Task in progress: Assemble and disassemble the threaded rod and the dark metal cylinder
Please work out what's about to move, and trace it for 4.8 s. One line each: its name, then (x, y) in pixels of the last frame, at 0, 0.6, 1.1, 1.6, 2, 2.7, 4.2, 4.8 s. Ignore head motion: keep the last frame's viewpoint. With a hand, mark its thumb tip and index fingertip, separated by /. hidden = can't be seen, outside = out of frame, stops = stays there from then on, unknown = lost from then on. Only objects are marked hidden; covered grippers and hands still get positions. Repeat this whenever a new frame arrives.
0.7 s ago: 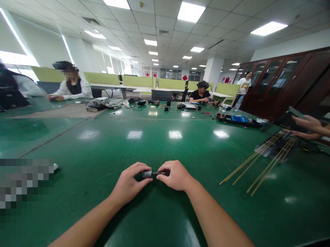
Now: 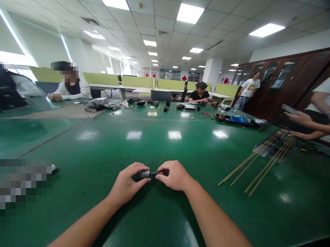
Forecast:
dark coiled threaded rod: (161, 173) (161, 172) (163, 172) (164, 171) (164, 171) (165, 170) stops
left hand: (148, 178)/(149, 171) (148, 177)/(148, 170) (148, 177)/(149, 170) (147, 177)/(148, 169) (147, 176)/(148, 169) (147, 176)/(147, 168) (145, 174)/(144, 166) unknown

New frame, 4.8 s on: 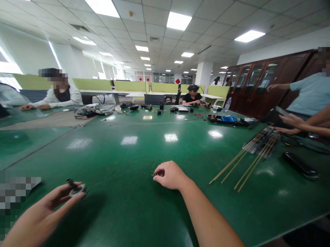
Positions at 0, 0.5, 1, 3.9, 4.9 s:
right hand: (154, 178)/(154, 176) (152, 181)/(152, 178) (148, 177)/(147, 178) (146, 182)/(146, 178) (145, 182)/(144, 176)

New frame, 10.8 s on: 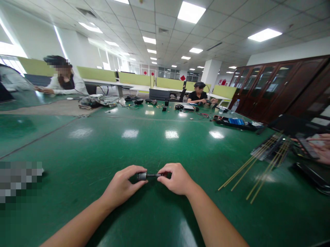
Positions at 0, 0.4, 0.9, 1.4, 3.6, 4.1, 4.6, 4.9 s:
dark coiled threaded rod: (164, 174) (164, 174) (165, 173) (166, 172) (108, 178) hidden hidden hidden
right hand: (160, 178)/(158, 176) (160, 178)/(158, 175) (160, 178)/(159, 175) (162, 177)/(160, 174) (163, 173)/(157, 177) (159, 182)/(155, 180) (158, 186)/(154, 182) (156, 187)/(153, 183)

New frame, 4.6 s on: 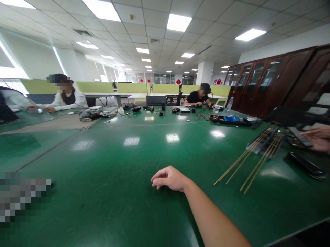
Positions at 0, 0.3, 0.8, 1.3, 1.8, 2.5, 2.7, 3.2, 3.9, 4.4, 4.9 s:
dark metal cylinder with shaft: hidden hidden (144, 173) (147, 179) (147, 179) (146, 177) stops
dark coiled threaded rod: hidden hidden (151, 168) (159, 177) (159, 177) (158, 175) stops
right hand: (154, 184)/(152, 181) (153, 185)/(151, 183) (159, 180)/(156, 167) (156, 183)/(154, 176) (155, 182)/(154, 177) (155, 180)/(153, 176) (156, 179)/(154, 176) stops

